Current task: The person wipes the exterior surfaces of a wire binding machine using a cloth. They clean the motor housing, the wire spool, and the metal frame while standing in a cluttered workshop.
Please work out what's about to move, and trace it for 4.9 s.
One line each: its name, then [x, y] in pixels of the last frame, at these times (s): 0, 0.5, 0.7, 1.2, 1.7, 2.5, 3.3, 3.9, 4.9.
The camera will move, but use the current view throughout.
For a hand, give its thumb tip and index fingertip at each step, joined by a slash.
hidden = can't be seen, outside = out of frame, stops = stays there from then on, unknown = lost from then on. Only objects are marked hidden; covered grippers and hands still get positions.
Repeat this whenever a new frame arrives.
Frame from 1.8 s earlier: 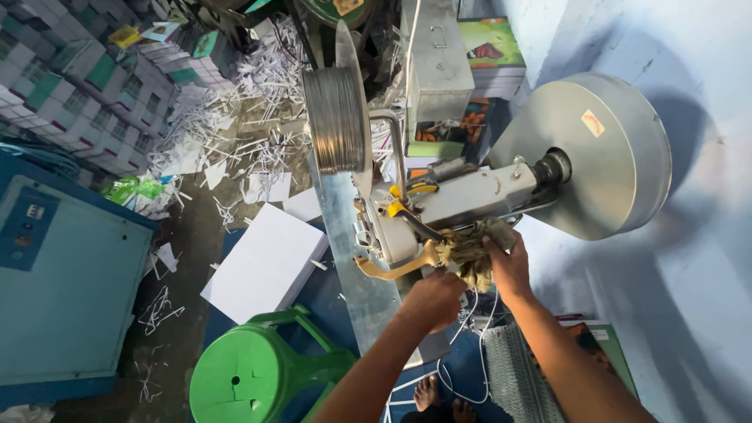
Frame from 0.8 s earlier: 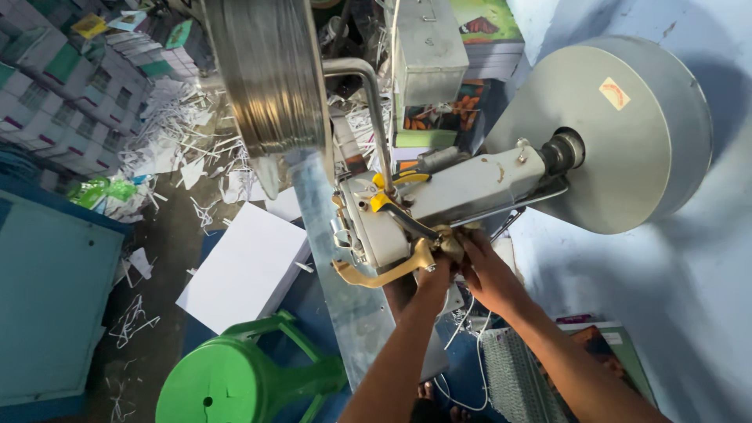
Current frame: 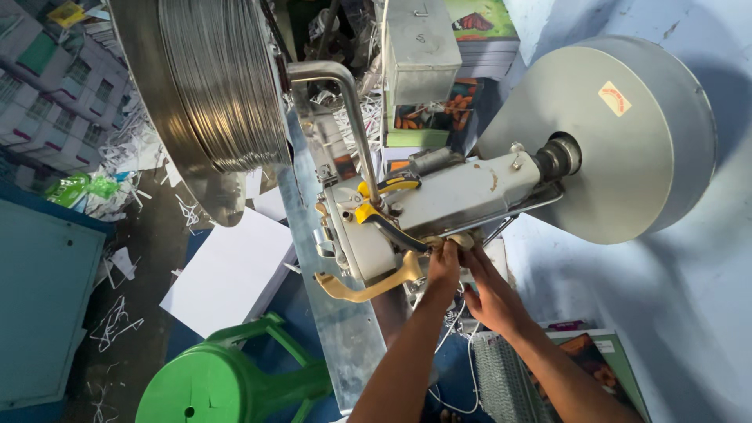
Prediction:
crumpled olive-yellow cloth: [458, 242] [458, 243] [455, 242] [435, 241] [433, 241] [435, 235] [430, 237] [434, 236] [439, 238]
left hand: [450, 241]/[461, 241] [452, 243]/[458, 246] [449, 240]/[456, 250] [442, 241]/[445, 244] [437, 248]/[437, 246] [431, 248]/[428, 244] [423, 279]/[412, 257] [416, 291]/[412, 276] [423, 295]/[411, 276]
right hand: [466, 292]/[468, 248] [465, 291]/[461, 259] [470, 282]/[459, 253] [460, 273]/[447, 236] [444, 266]/[442, 245] [415, 268]/[417, 252] [408, 263]/[403, 261] [431, 236]/[419, 237] [447, 220]/[431, 212]

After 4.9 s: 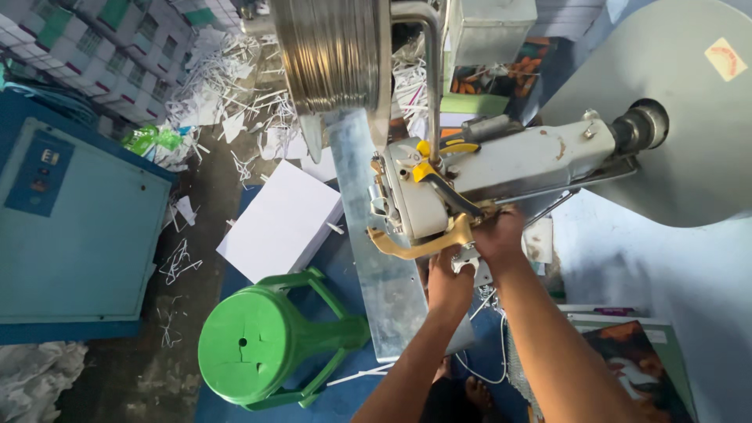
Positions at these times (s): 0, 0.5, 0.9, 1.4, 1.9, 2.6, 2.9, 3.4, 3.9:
crumpled olive-yellow cloth: [491, 213] [484, 217] [484, 222] [488, 262] [518, 260] [467, 288] [462, 298] [462, 315] [458, 320]
left hand: [469, 268]/[457, 248] [466, 270]/[456, 251] [468, 268]/[459, 254] [493, 284]/[478, 285] [522, 295]/[495, 283] [464, 299]/[445, 280] [454, 305]/[436, 285] [443, 304]/[430, 286] [428, 306]/[420, 287]
right hand: [502, 194]/[485, 184] [479, 206]/[466, 205] [454, 238]/[449, 234] [500, 253]/[488, 247] [542, 247]/[514, 242] [481, 303]/[475, 280] [469, 327]/[475, 273] [453, 345]/[462, 308] [452, 347]/[460, 301]

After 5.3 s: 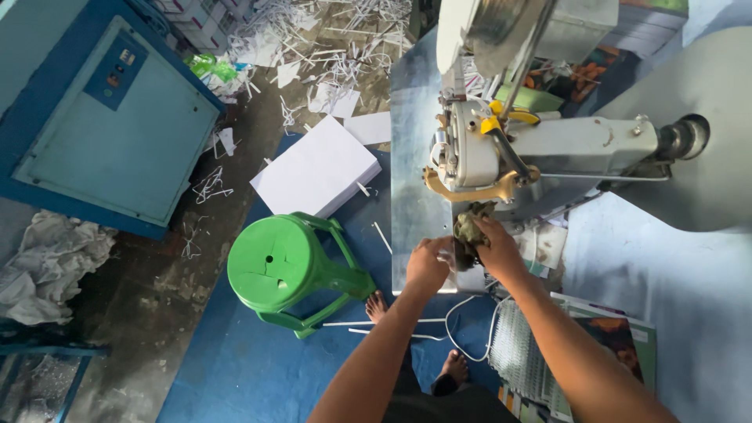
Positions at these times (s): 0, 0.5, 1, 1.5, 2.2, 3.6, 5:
crumpled olive-yellow cloth: [470, 231] [468, 222] [467, 218] [462, 231] [475, 265] [469, 213] [471, 230]
right hand: [484, 247]/[477, 218] [475, 209]/[479, 197] [471, 204]/[477, 195] [474, 243]/[465, 217] [472, 297]/[471, 272] [471, 201]/[479, 192] [478, 226]/[485, 208]

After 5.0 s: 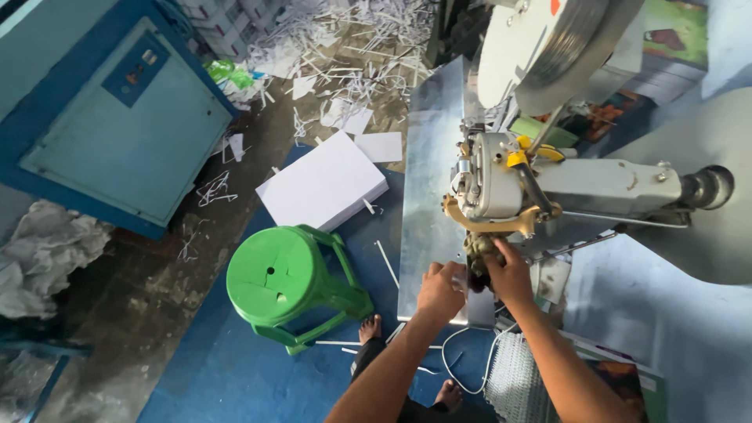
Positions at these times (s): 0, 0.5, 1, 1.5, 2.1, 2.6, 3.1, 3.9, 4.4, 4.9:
left hand: [456, 290]/[463, 267] [463, 296]/[458, 271] [460, 275]/[451, 263] [473, 260]/[461, 255] [470, 254]/[461, 251] [467, 250]/[463, 241] [465, 248]/[462, 240] [468, 247]/[465, 241] [471, 246]/[460, 233] [471, 244]/[470, 232]
right hand: [486, 254]/[494, 237] [480, 280]/[489, 262] [471, 275]/[486, 263] [470, 263]/[486, 254] [459, 257]/[476, 252] [456, 265]/[482, 255] [456, 263]/[480, 253] [458, 263]/[481, 249] stops

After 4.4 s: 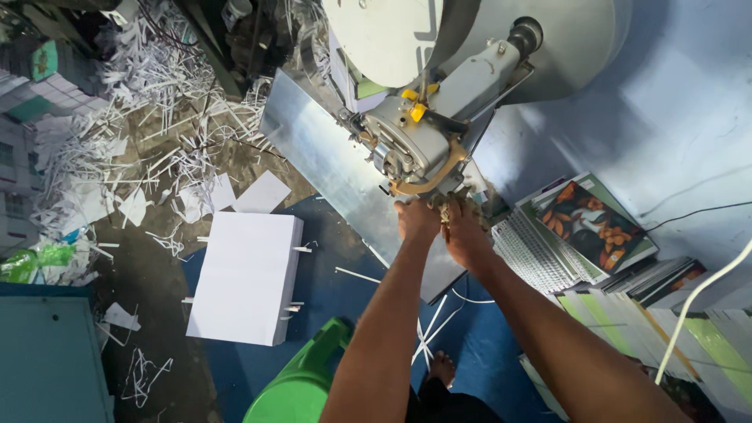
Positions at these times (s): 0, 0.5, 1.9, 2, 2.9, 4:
crumpled olive-yellow cloth: [454, 209] [447, 204] [397, 199] [396, 201] [387, 198] [368, 187]
left hand: [435, 205]/[416, 204] [435, 204]/[422, 197] [379, 188]/[383, 185] [379, 188]/[382, 186] [385, 192]/[382, 176] [365, 178]/[368, 164]
right hand: [442, 226]/[448, 198] [445, 226]/[448, 197] [380, 228]/[390, 192] [381, 226]/[389, 193] [371, 225]/[377, 189] [357, 212]/[372, 188]

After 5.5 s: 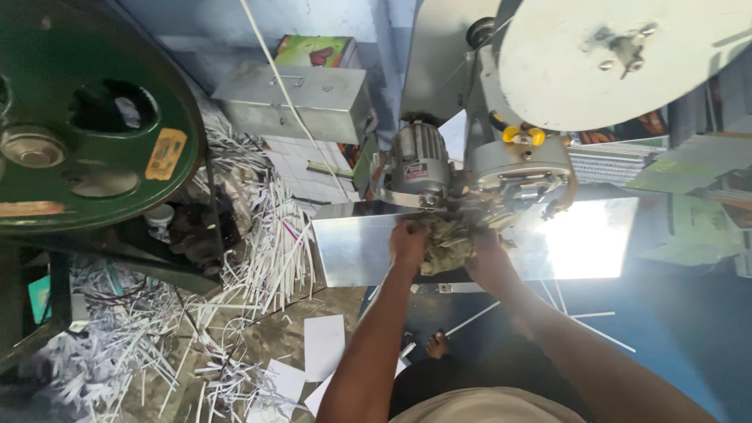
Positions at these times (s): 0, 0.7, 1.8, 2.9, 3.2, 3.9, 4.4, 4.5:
crumpled olive-yellow cloth: [447, 244] [374, 234] [360, 210] [354, 219] [356, 219] [368, 216] [350, 223] [347, 222]
left hand: [428, 229]/[419, 225] [355, 212]/[339, 214] [359, 213]/[346, 205] [352, 207]/[350, 206] [363, 204]/[359, 203] [397, 213]/[401, 198] [363, 209]/[361, 203] [360, 207]/[359, 201]
right hand: [471, 259]/[474, 234] [397, 266]/[395, 233] [377, 250]/[359, 224] [400, 262]/[393, 217] [403, 267]/[391, 221] [405, 257]/[394, 217] [394, 247]/[393, 213] [392, 245]/[393, 213]

